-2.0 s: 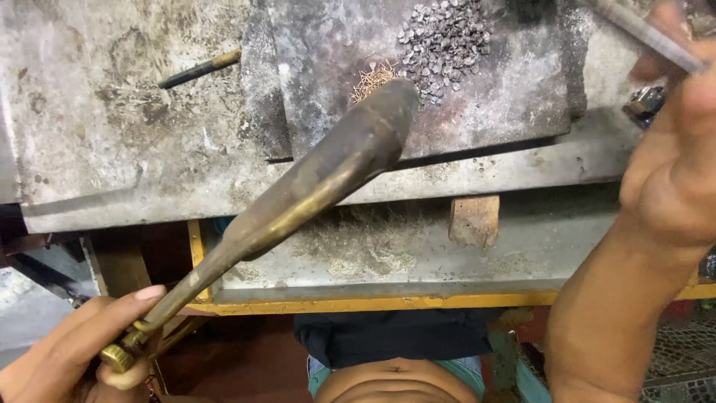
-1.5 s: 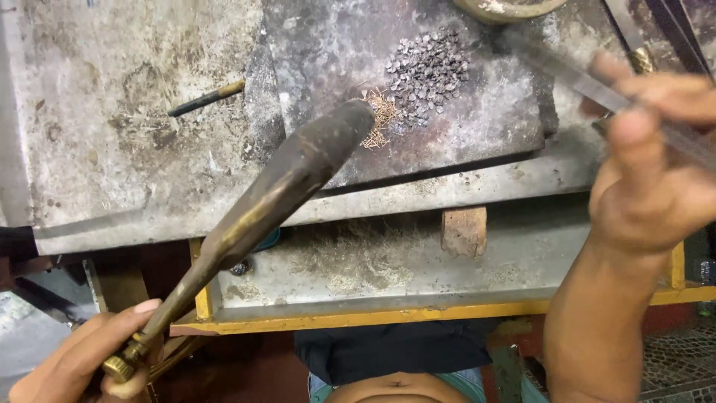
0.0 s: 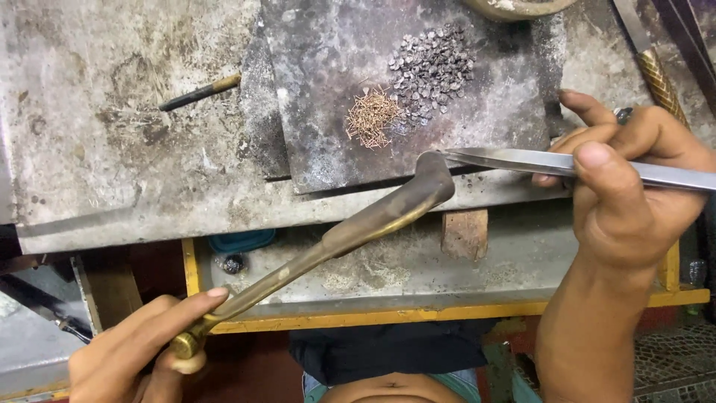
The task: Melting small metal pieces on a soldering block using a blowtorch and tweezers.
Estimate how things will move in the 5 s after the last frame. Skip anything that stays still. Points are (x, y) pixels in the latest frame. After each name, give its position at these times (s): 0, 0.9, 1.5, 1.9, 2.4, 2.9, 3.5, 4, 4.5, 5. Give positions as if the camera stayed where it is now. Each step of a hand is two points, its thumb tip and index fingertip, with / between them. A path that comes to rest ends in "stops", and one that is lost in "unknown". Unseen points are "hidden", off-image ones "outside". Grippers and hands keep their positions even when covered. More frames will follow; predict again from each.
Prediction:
brass blowtorch: (330, 244) (330, 236) (314, 254) (326, 249) (338, 243) (250, 231) (238, 222) (240, 226) (268, 240) (294, 254)
steel tweezers: (582, 167) (573, 177) (562, 174) (568, 185) (572, 181) (542, 178) (593, 173) (601, 150) (546, 79) (595, 158)
left hand: (185, 324)/(219, 293) (174, 304)/(219, 278) (165, 342)/(201, 283) (179, 324)/(223, 281) (182, 300)/(229, 277) (134, 364)/(152, 295) (135, 359)/(152, 293) (134, 360)/(150, 297) (140, 351)/(170, 305) (143, 341)/(185, 305)
right hand: (584, 142)/(610, 169) (565, 173)/(585, 167) (573, 179)/(588, 169) (565, 186)/(588, 178) (575, 181)/(597, 172) (502, 177)/(547, 173) (627, 159)/(596, 177) (634, 130)/(624, 151) (563, 33)/(556, 48) (605, 160)/(616, 150)

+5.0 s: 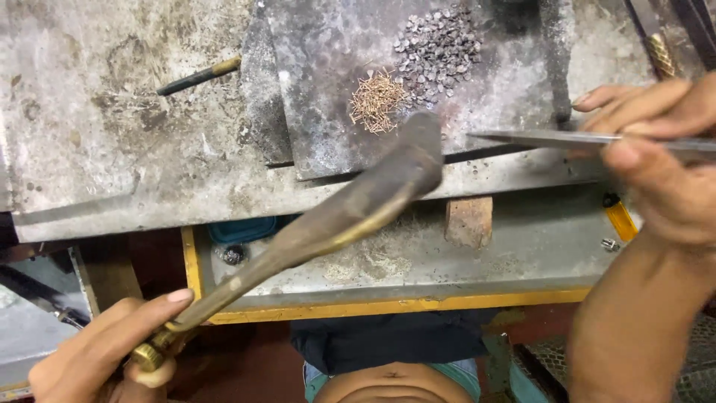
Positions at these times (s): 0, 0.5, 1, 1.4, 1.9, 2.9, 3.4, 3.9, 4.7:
brass blowtorch: (296, 241) (338, 249) (344, 239) (340, 235) (340, 238) (348, 229) (352, 224) (353, 223) (344, 227)
steel tweezers: (604, 141) (592, 162) (590, 161) (588, 163) (585, 164) (581, 160) stops
left hand: (145, 327)/(187, 291) (168, 317)/(219, 290) (188, 311)/(227, 284) (183, 307)/(230, 277) (184, 304)/(226, 278) (188, 299)/(232, 274) (206, 298)/(235, 270) (208, 297)/(235, 268) (196, 299)/(234, 269)
right hand: (615, 143)/(626, 132) (580, 164)/(612, 155) (579, 167)/(609, 154) (575, 168)/(603, 153) (579, 170)/(603, 153) (577, 170)/(599, 151) (576, 168)/(599, 150) (576, 171)/(601, 152) (575, 172)/(596, 155)

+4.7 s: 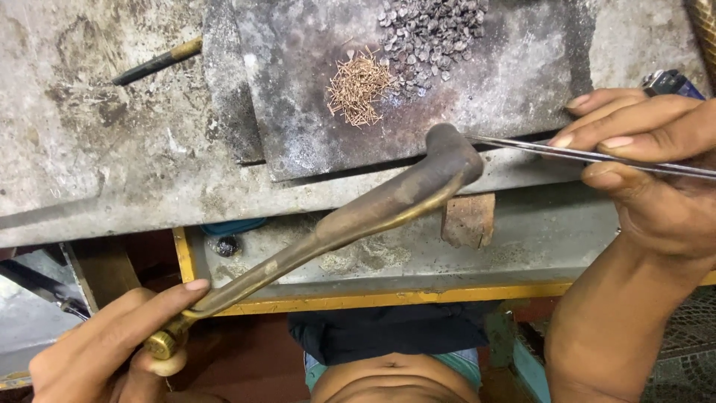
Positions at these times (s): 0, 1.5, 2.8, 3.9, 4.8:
brass blowtorch: (327, 232) (274, 219) (203, 196) (242, 215) (320, 223)
steel tweezers: (595, 157) (589, 153) outside (631, 164) (619, 168)
left hand: (157, 322)/(203, 283) (111, 339)/(153, 287) (113, 352)/(121, 289) (124, 362)/(145, 289) (163, 328)/(202, 281)
right hand: (592, 169)/(618, 150) (586, 168)/(628, 144) outside (608, 121)/(629, 161) (582, 168)/(625, 152)

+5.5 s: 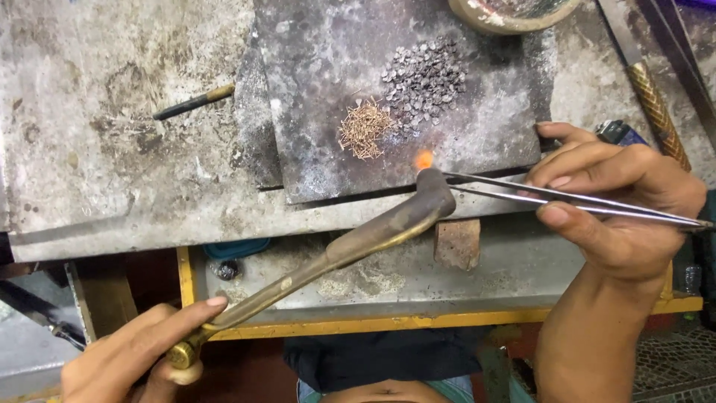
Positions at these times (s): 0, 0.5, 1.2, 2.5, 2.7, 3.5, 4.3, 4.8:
brass blowtorch: (330, 255) (322, 255) (217, 243) (222, 240) (236, 240) (228, 241) (297, 262) (322, 261)
steel tweezers: (576, 201) (574, 197) (560, 187) (584, 173) (586, 173) (582, 162) (598, 172) (575, 193)
left hand: (173, 337)/(218, 300) (162, 344)/(212, 304) (115, 384)/(127, 314) (108, 375)/(132, 311) (114, 377)/(140, 310) (113, 368)/(139, 309) (137, 360)/(191, 309) (169, 341)/(214, 305)
right hand: (543, 206)/(572, 192) (550, 200)/(581, 184) (530, 175)/(566, 175) (599, 153)/(604, 177) (606, 148)/(632, 165) (588, 136)/(618, 159) (597, 162)/(618, 162) (557, 194)/(582, 191)

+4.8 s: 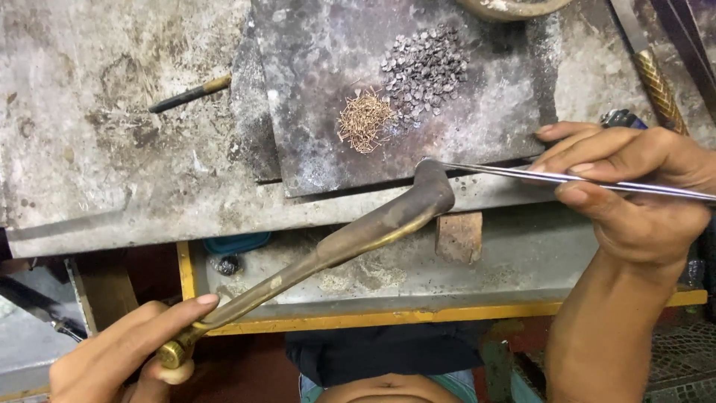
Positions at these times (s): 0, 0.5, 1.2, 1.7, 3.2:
brass blowtorch: (322, 253) (325, 252) (326, 251) (327, 249) (258, 242)
steel tweezers: (582, 181) (583, 182) (577, 181) (571, 181) (642, 135)
left hand: (167, 333)/(213, 297) (164, 328)/(212, 297) (167, 329)/(213, 299) (173, 329)/(215, 294) (128, 371)/(153, 301)
right hand: (562, 183)/(589, 180) (563, 192)/(582, 177) (561, 193)/(590, 175) (561, 192)/(586, 174) (644, 144)/(635, 134)

